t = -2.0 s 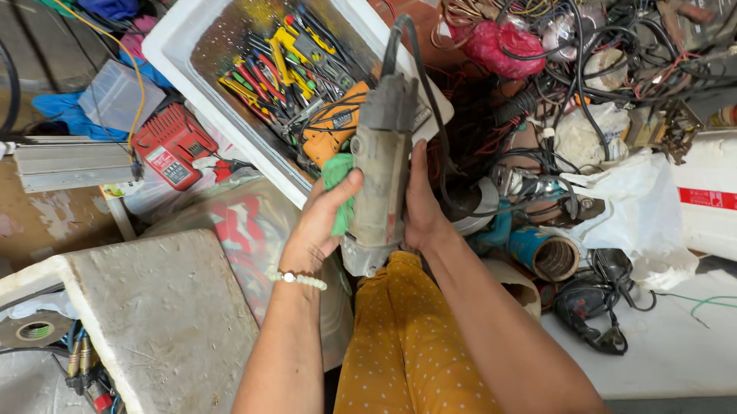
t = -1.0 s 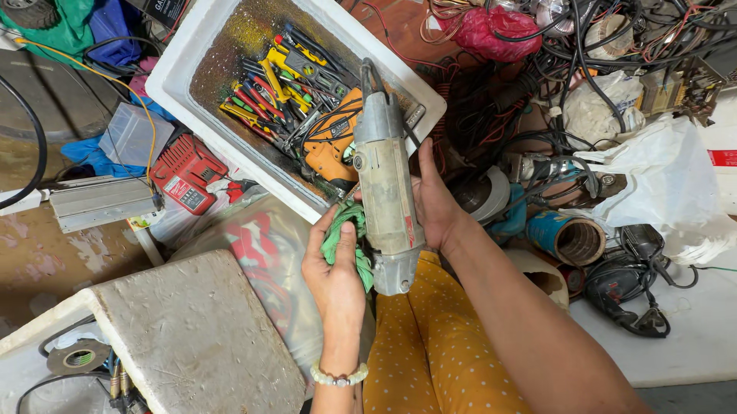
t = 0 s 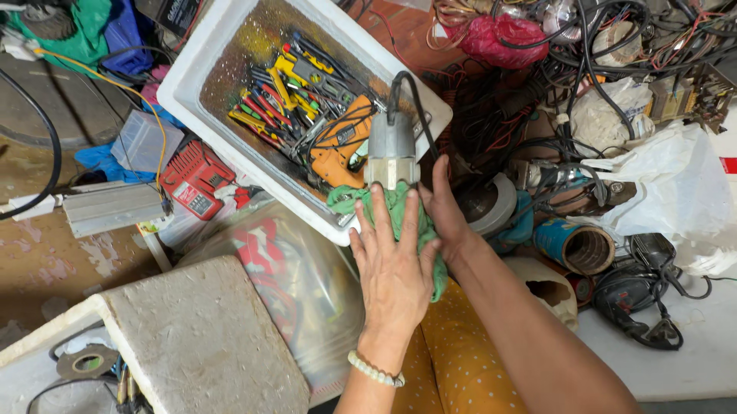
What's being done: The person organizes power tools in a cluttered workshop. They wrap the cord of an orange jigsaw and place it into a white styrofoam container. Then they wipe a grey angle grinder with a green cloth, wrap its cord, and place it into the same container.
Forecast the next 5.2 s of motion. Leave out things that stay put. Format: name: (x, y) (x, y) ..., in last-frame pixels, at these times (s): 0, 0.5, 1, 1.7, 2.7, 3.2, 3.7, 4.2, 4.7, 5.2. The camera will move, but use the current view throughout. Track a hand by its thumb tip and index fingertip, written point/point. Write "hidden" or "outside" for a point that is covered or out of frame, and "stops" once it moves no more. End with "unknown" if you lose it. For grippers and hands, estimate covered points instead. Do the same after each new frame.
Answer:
grey angle grinder: (391, 175) (388, 241) (408, 236) (430, 171) (431, 191) (421, 183) (420, 200) (416, 195) (410, 193) (423, 210)
green cloth: (391, 224) (395, 184) (404, 196) (412, 249) (419, 269) (415, 216) (408, 223) (423, 245) (412, 242) (419, 241)
left hand: (437, 242)/(405, 185) (378, 141)/(355, 100) (398, 185)/(352, 144) (405, 249)/(359, 219) (404, 259)/(378, 231) (429, 197)/(381, 158) (374, 205)/(380, 192) (408, 219)/(402, 189) (402, 200)/(396, 176) (405, 172)/(407, 185)
right hand: (445, 154)/(375, 171) (434, 176)/(380, 180) (426, 168)/(375, 178) (495, 136)/(427, 135) (461, 150)/(418, 162) (447, 176)/(391, 184) (457, 161)/(398, 180) (451, 143)/(406, 158) (440, 164)/(397, 175) (447, 201)/(403, 187)

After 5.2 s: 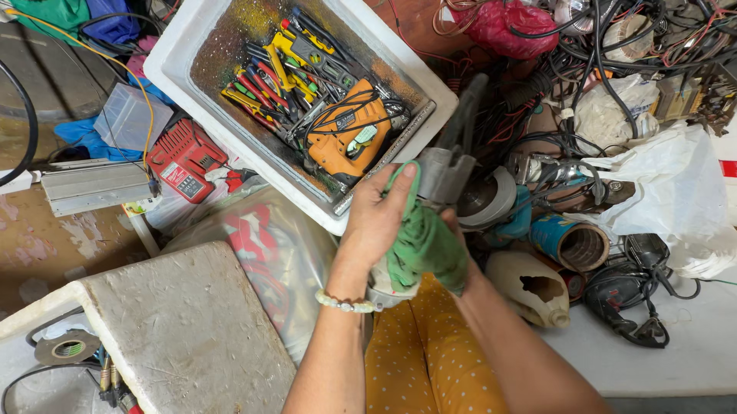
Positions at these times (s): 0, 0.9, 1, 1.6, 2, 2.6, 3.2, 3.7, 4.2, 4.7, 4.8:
grey angle grinder: (426, 207) (450, 187) (448, 190) (455, 207) (416, 206) (412, 226) (403, 223) (410, 211) (415, 211) (416, 280) (413, 280)
green cloth: (423, 239) (415, 235) (405, 245) (402, 283) (398, 206) (377, 176) (352, 176) (394, 223) (397, 239) (388, 189) (389, 194)
left hand: (412, 167)/(411, 181) (412, 259)/(402, 213) (391, 263)/(374, 219) (388, 239)/(390, 219) (395, 198)/(370, 158) (418, 194)/(401, 150) (335, 150)/(331, 141) (376, 183)/(380, 178) (419, 251)/(395, 242) (380, 145)/(364, 138) (390, 168)/(368, 166)
right hand: (452, 199)/(406, 182) (503, 164)/(441, 156) (510, 164)/(445, 153) (518, 170)/(428, 170) (462, 182)/(391, 186) (462, 177)/(388, 178) (441, 168)/(387, 183) (443, 152)/(396, 163) (422, 169)/(419, 170) (417, 213)/(386, 231) (410, 222)/(387, 230)

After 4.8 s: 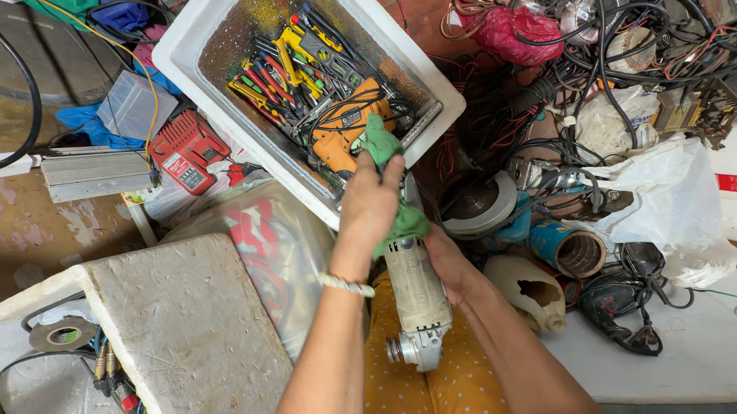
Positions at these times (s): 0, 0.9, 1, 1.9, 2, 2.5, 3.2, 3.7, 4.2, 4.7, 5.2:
grey angle grinder: (415, 276) (429, 276) (435, 260) (434, 221) (436, 214) (441, 236) (422, 226) (428, 198) (444, 196) (439, 220) (441, 197)
green cloth: (394, 190) (334, 131) (337, 148) (411, 273) (409, 238) (405, 281) (419, 197) (410, 220) (352, 261) (383, 258) (406, 273)
left hand: (397, 163)/(374, 161) (338, 108)/(324, 125) (357, 167)/(347, 170) (401, 231)/(396, 242) (421, 241)/(399, 221) (433, 258)/(434, 236) (442, 197)/(419, 160) (434, 255)/(414, 225) (347, 267)/(340, 250) (371, 219)/(397, 227) (406, 308)/(409, 277)
right hand: (414, 218)/(391, 226) (439, 220)/(404, 235) (450, 197)/(413, 221) (467, 170)/(422, 187) (468, 165)/(422, 179) (496, 179)/(420, 181) (444, 182)/(404, 176) (466, 158)/(418, 173) (519, 154)/(454, 155) (496, 167)/(420, 176) (486, 144)/(450, 156)

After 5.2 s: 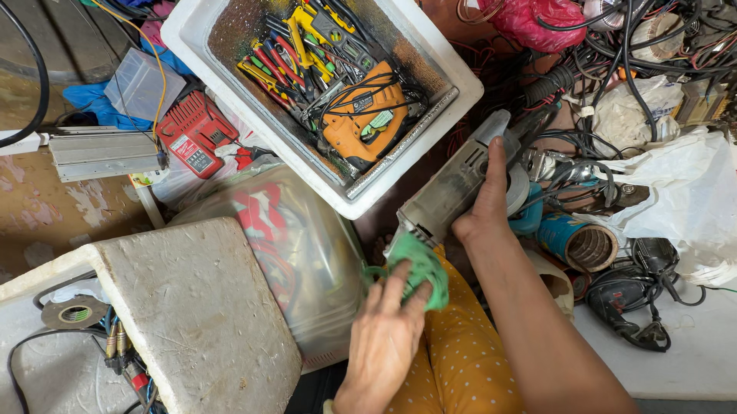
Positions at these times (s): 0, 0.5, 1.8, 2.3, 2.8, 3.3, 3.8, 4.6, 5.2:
grey angle grinder: (451, 192) (453, 192) (449, 207) (423, 210) (430, 267) (432, 236) (417, 253) (451, 199) (466, 185)
green cloth: (415, 270) (392, 256) (414, 282) (427, 279) (398, 243) (417, 269) (413, 140) (387, 229) (413, 215)
left hand: (414, 306)/(418, 275) (381, 299)/(392, 271) (397, 267)/(398, 241) (409, 243)/(394, 233) (385, 147)/(400, 167) (412, 235)/(394, 233) (424, 137)/(405, 133) (405, 260)/(396, 237) (427, 263)/(399, 226)
right hand: (502, 138)/(462, 149) (503, 146)/(469, 146) (508, 152)/(429, 163) (429, 178)/(416, 189) (428, 231)/(402, 236) (443, 202)/(415, 211) (433, 203)/(401, 210) (494, 156)/(440, 167) (502, 158)/(455, 156)

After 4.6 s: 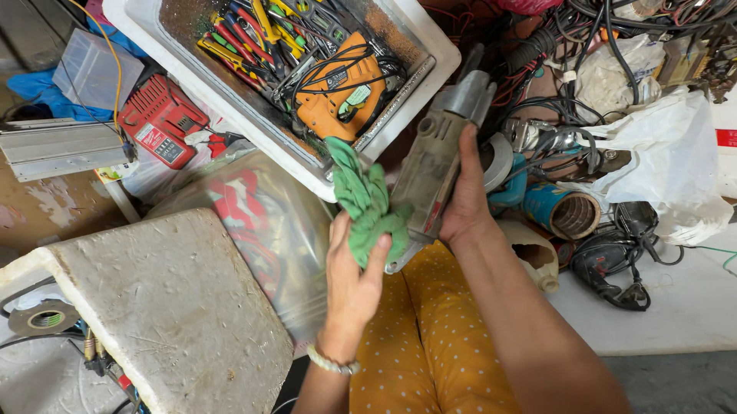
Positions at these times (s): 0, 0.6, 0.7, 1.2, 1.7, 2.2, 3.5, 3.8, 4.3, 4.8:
grey angle grinder: (432, 173) (447, 158) (447, 158) (429, 156) (398, 229) (391, 255) (539, 408) outside (576, 335) (411, 373)
green cloth: (366, 207) (392, 192) (388, 189) (398, 155) (366, 144) (337, 126) hidden hidden hidden (101, 321)
left hand: (385, 238)/(376, 215) (409, 240)/(378, 204) (392, 209)/(360, 187) (423, 182)/(382, 149) (399, 175)/(362, 135) (354, 111)/(356, 106) unknown
right hand: (474, 125)/(420, 139) (482, 127)/(436, 128) (472, 132)/(436, 134) (457, 147)/(406, 141) (412, 178)/(385, 172) (394, 217)/(371, 223) outside/(532, 316) outside/(544, 347) (660, 279)/(519, 248) (443, 325)/(370, 252)

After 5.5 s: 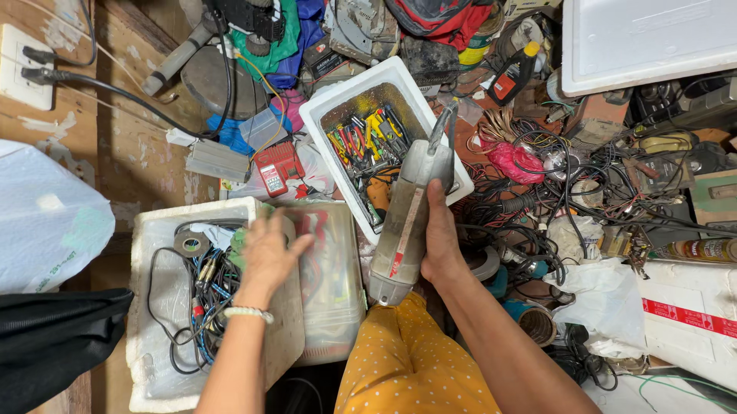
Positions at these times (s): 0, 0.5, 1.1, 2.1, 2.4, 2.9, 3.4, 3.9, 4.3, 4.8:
grey angle grinder: (405, 227) (412, 216) (413, 211) (392, 162) (322, 132) (219, 113) (207, 134) (310, 153) (344, 174) (337, 179)
green cloth: (245, 239) (273, 244) stops
left hand: (312, 241)/(278, 208) (435, 245)/(420, 185) (433, 242)/(425, 180) (426, 206)/(412, 135) (355, 160)/(340, 107) (229, 111)/(210, 67) (241, 137)/(201, 105) (335, 155)/(309, 122) (371, 193)/(345, 156) (365, 194)/(338, 160)
right hand: (436, 183)/(400, 188) (462, 178)/(433, 178) (476, 198)/(457, 214) (517, 252)/(522, 256) (675, 214)/(675, 231) (533, 221)/(544, 225) (571, 226)/(560, 245) outside (521, 164)/(523, 193) (524, 171)/(527, 194)

